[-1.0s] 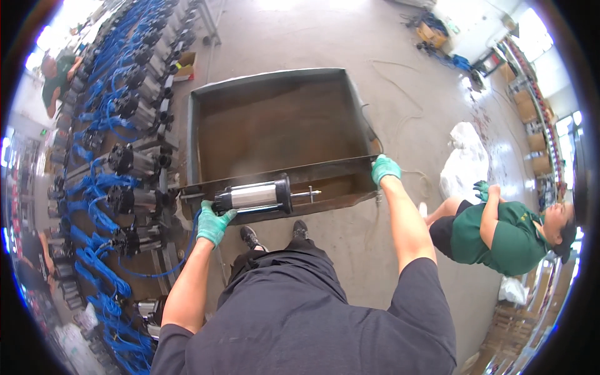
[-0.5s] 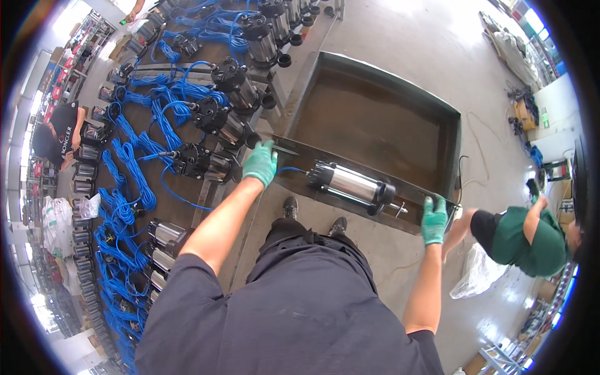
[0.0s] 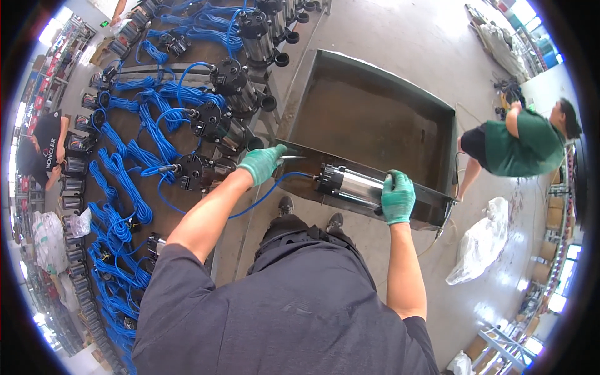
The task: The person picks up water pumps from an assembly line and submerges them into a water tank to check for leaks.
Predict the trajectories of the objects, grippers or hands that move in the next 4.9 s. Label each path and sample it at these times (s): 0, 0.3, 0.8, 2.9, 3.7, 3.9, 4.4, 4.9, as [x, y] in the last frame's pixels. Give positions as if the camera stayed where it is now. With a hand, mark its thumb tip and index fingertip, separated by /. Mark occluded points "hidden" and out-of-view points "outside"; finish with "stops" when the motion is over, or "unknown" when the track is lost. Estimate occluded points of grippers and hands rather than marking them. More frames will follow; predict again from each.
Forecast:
thin metal tube fitting: [290, 157] [293, 162] [303, 170] [305, 171] [305, 171] [304, 172] [304, 171] [298, 170]
left hand: [280, 159]/[281, 152] [277, 152]/[280, 154] [292, 157]/[293, 166] [297, 174]/[288, 165] [296, 157]/[295, 171] [295, 169]/[297, 164] [295, 178]/[289, 170] [288, 171]/[279, 165]

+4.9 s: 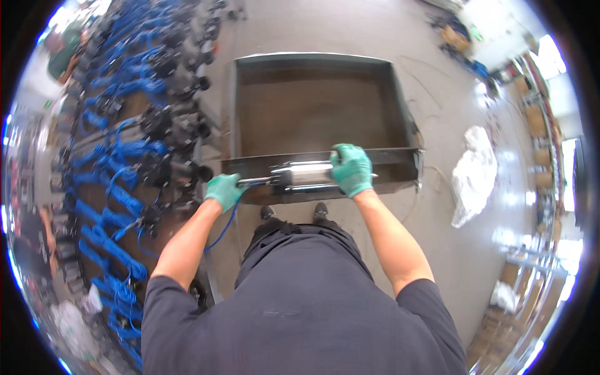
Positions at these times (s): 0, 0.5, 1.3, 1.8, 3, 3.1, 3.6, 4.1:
metal air nozzle with hose: [419, 169] [419, 169] [402, 158] [255, 212] [229, 206] [229, 207] [231, 198] [414, 167]
left hand: [246, 186]/[236, 183] [241, 185]/[241, 180] [244, 187]/[236, 172] [229, 170]/[239, 176] [233, 172]/[237, 182] [233, 172]/[237, 181] [214, 156]/[219, 163] [233, 194]/[230, 193]
right hand: [335, 151]/[336, 149] [328, 152]/[331, 150] [394, 169]/[390, 170] [282, 213]/[278, 199] [333, 154]/[335, 153] [332, 154]/[334, 153] [319, 174]/[320, 162] [408, 187]/[411, 181]

